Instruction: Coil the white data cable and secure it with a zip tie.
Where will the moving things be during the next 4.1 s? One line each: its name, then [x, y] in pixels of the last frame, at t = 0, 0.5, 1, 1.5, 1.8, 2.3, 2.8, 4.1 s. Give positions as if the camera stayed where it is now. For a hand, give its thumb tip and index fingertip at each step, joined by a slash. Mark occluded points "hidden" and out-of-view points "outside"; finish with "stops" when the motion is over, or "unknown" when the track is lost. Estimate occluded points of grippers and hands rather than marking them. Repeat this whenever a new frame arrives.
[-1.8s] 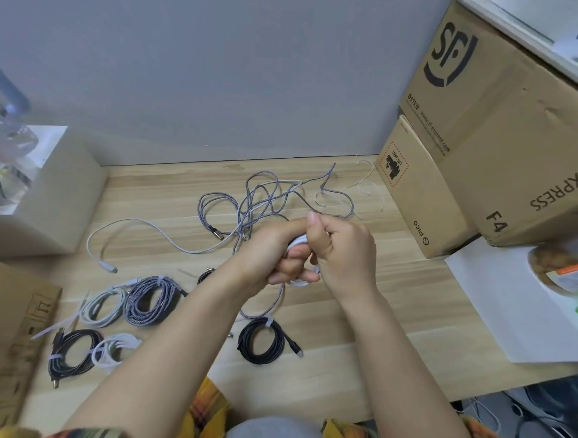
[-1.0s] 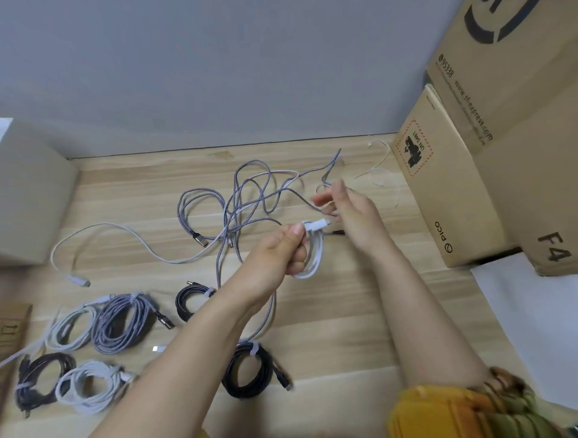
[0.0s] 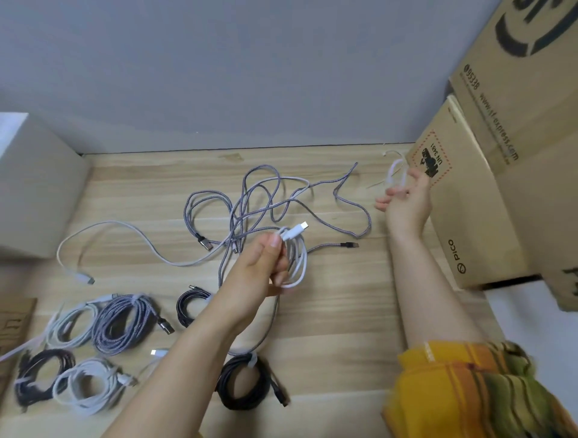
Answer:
white data cable: [293, 256] [260, 283] [251, 302] [263, 310] [264, 317] [240, 316] [240, 306] [243, 318]
translucent white zip tie: [396, 173] [310, 290] [283, 327] [285, 349] [269, 351] outside [200, 385] [224, 371]
left hand: [279, 233]/[282, 256] [246, 259]/[253, 289] [265, 302]/[239, 308] [277, 316]/[247, 291] [278, 323]/[254, 311] [231, 289]/[241, 344] [226, 278]/[223, 329] [248, 302]/[228, 348]
right hand: [404, 199]/[404, 173] [293, 277]/[284, 296] [295, 317]/[320, 373] [294, 332]/[317, 396] [273, 320]/[282, 392] [219, 411]/[217, 403] outside [243, 383]/outside

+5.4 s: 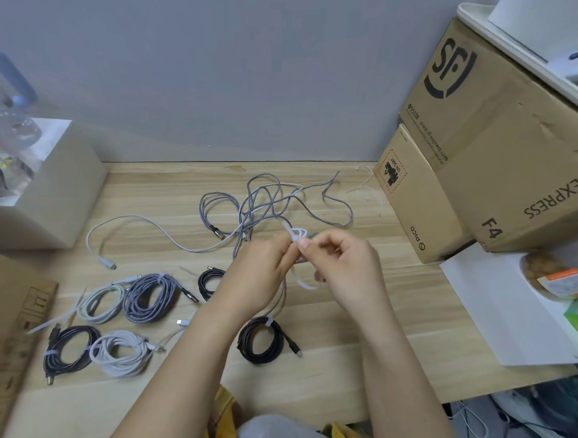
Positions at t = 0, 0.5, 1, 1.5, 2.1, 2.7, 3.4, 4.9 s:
white data cable: [298, 237] [302, 260] [282, 236] [284, 236] [285, 237] [277, 236] [301, 232] [296, 251]
translucent white zip tie: [300, 269] [299, 251] [319, 299] [293, 263] [278, 256] [329, 228] [312, 252] [306, 255]
left hand: [304, 240]/[301, 259] [301, 251]/[297, 272] [292, 243]/[279, 253] [290, 234]/[285, 251] [273, 231]/[282, 247] [273, 245]/[289, 238] [289, 238]/[290, 235] [287, 240]/[291, 241]
right hand: [295, 235]/[301, 254] [296, 214]/[298, 222] [284, 246]/[290, 271] [286, 259]/[276, 271] [275, 264]/[274, 282] [351, 216]/[314, 226] [320, 231]/[337, 252] [314, 236]/[324, 253]

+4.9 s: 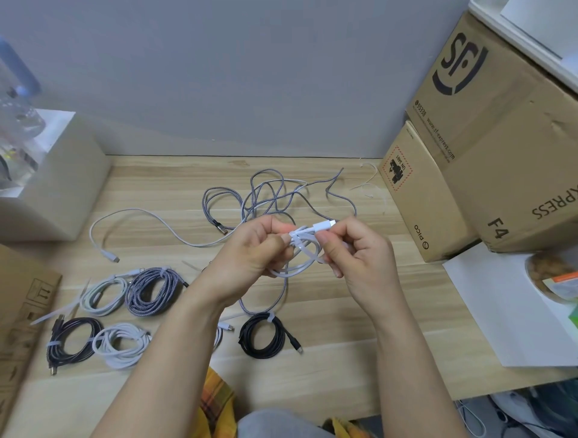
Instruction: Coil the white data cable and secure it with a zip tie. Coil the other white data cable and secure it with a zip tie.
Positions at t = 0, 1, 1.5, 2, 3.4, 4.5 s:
white data cable: [300, 247] [302, 240] [286, 255] [306, 257] [319, 291] hidden
white data cable: [172, 231] [172, 231] [172, 231] [172, 231] [234, 231] [232, 158]
translucent white zip tie: [310, 252] [307, 244] [310, 250] [314, 257] [320, 308] hidden
gray braided cable: [266, 198] [266, 198] [266, 198] [266, 198] [266, 198] [279, 189]
left hand: [290, 237]/[295, 238] [307, 249]/[311, 241] [302, 258]/[297, 249] [306, 258]/[309, 256] [263, 248]/[268, 237] [219, 151]/[218, 149]
right hand: [318, 233]/[328, 251] [307, 234]/[313, 253] [299, 241]/[296, 244] [299, 236]/[307, 237] [320, 298]/[324, 277] [234, 204]/[239, 191]

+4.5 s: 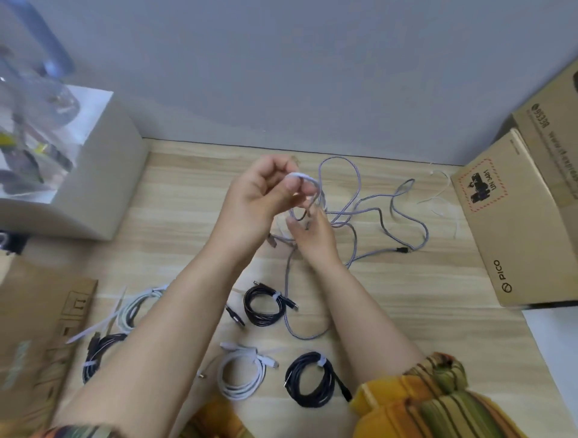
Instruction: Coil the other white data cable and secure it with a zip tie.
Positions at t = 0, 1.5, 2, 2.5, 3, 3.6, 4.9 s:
white data cable: [309, 183] [373, 278] [364, 247] [411, 292] [418, 340] [384, 327] [369, 337]
gray braided cable: [348, 212] [378, 265] [377, 286] [418, 298] stops
left hand: [297, 178]/[297, 177] [315, 213]/[333, 192] [271, 178]/[281, 175] [324, 242]/[310, 197] [371, 267]/[395, 260] [325, 265]/[348, 282] [373, 278]/[348, 209]
right hand: [287, 219]/[293, 202] [436, 167]/[403, 182] [416, 206]/[412, 226] [463, 212]/[456, 219] [492, 244]/[468, 213] [482, 333]/[443, 269] [355, 330]/[361, 347]

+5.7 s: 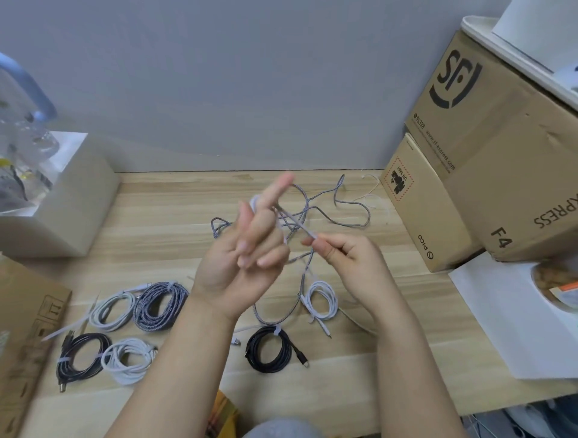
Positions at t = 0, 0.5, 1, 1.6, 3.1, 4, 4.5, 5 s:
white data cable: [289, 221] [275, 249] [295, 245] [267, 234] [263, 236] [264, 236] [267, 251] [298, 265]
left hand: [261, 196]/[293, 181] [268, 208]/[243, 184] [302, 243]/[335, 268] [256, 205]/[252, 173] [263, 208]/[258, 184] [249, 192]/[285, 186] [277, 217]/[295, 227] [299, 216]/[309, 275]
right hand: [306, 239]/[297, 241] [288, 274]/[303, 280] [312, 234]/[309, 225] [276, 266]/[289, 282] [279, 274]/[296, 297] [287, 264]/[275, 258] [272, 286]/[288, 300] [297, 249]/[312, 234]

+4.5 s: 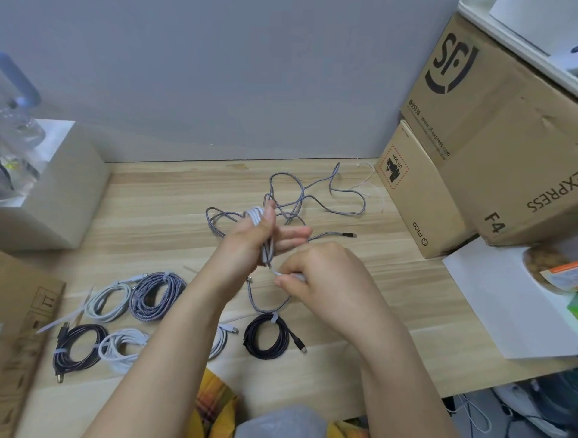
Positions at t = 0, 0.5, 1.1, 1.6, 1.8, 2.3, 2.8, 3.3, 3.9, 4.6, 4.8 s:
white data cable: [264, 238] [296, 250] [318, 237] [327, 196] [320, 195] [317, 198] [306, 211] [310, 209] [311, 224] [299, 222] [305, 222]
translucent white zip tie: hidden hidden [382, 187] [374, 202] [372, 205] [369, 210] [360, 198] [317, 234] [324, 280] [305, 255] [310, 248]
left hand: [273, 203]/[292, 213] [295, 202]/[306, 260] [302, 210]/[314, 233] [327, 190]/[327, 206] [315, 190]/[317, 200] [310, 194]/[314, 203] [299, 202]/[305, 220] [305, 211]/[302, 196] [302, 216]/[317, 198] [290, 212]/[300, 239] [302, 213]/[317, 204]
right hand: [269, 272]/[285, 286] [294, 234]/[309, 220] [308, 208]/[329, 242] [325, 169]/[322, 196] [356, 158]/[345, 170] [377, 193]/[372, 188] [348, 202]/[348, 194] [314, 241]/[331, 257] [306, 254]/[319, 250] [323, 256]/[312, 280] [316, 249]/[316, 279]

